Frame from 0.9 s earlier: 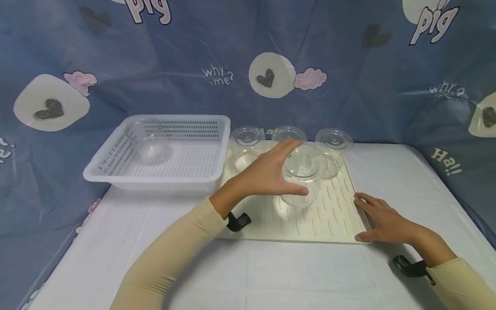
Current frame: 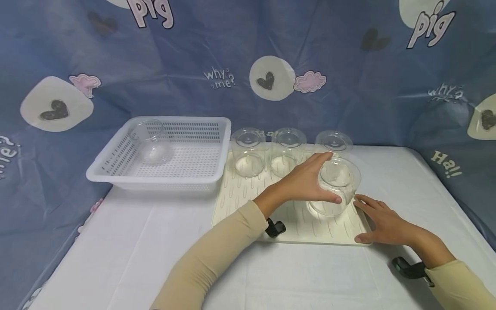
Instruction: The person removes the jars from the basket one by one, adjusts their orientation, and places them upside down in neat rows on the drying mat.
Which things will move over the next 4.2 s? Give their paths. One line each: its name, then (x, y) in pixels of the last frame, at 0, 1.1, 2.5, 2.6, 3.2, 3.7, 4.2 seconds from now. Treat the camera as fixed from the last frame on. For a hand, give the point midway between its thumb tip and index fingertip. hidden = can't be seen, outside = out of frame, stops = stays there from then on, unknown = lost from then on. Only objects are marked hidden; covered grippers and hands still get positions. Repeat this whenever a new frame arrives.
clear plastic jar: (333, 187) (345, 192) stops
left hand: (333, 175) (343, 181) (293, 173) (271, 171) (205, 145) (183, 137) (152, 116)

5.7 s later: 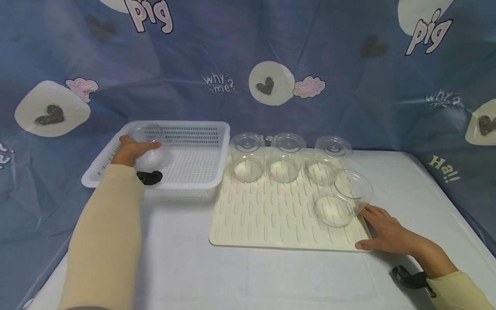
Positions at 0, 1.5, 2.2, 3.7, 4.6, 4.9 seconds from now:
clear plastic jar: (151, 146) (141, 122) (180, 156) (229, 211) (237, 226) (242, 227)
left hand: (135, 139) (129, 110) (173, 143) (233, 206) (248, 218) (258, 222)
right hand: (352, 227) (352, 227) (352, 227) (374, 205) (276, 223) (260, 227)

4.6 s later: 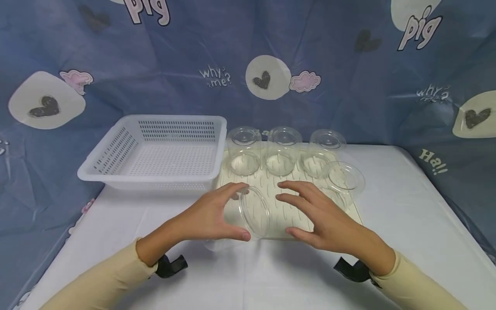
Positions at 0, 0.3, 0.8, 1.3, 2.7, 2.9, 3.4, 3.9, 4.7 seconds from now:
clear plastic jar: (236, 215) (241, 216) (244, 215) (248, 217) (253, 209) (251, 209) (243, 192) (236, 179) (235, 176)
left hand: (246, 209) (256, 213) (259, 214) (250, 217) (231, 209) (235, 206) (239, 189) (233, 174) (235, 168)
right hand: (274, 213) (259, 218) (259, 219) (261, 222) (272, 213) (267, 215) (270, 217) (289, 226) (306, 233)

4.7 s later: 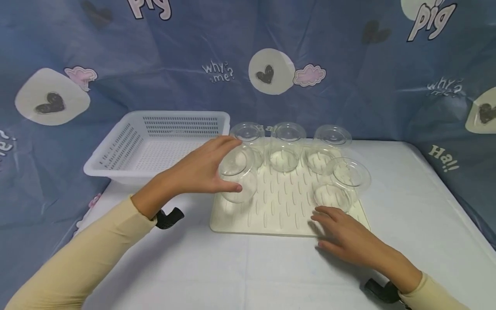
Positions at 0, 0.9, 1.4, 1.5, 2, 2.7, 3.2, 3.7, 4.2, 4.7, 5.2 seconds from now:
clear plastic jar: (237, 172) (241, 171) (241, 171) (241, 171) (245, 171) (249, 176) (251, 178) (250, 180) (254, 183) (259, 183) (260, 182)
right hand: (309, 230) (352, 212) stops

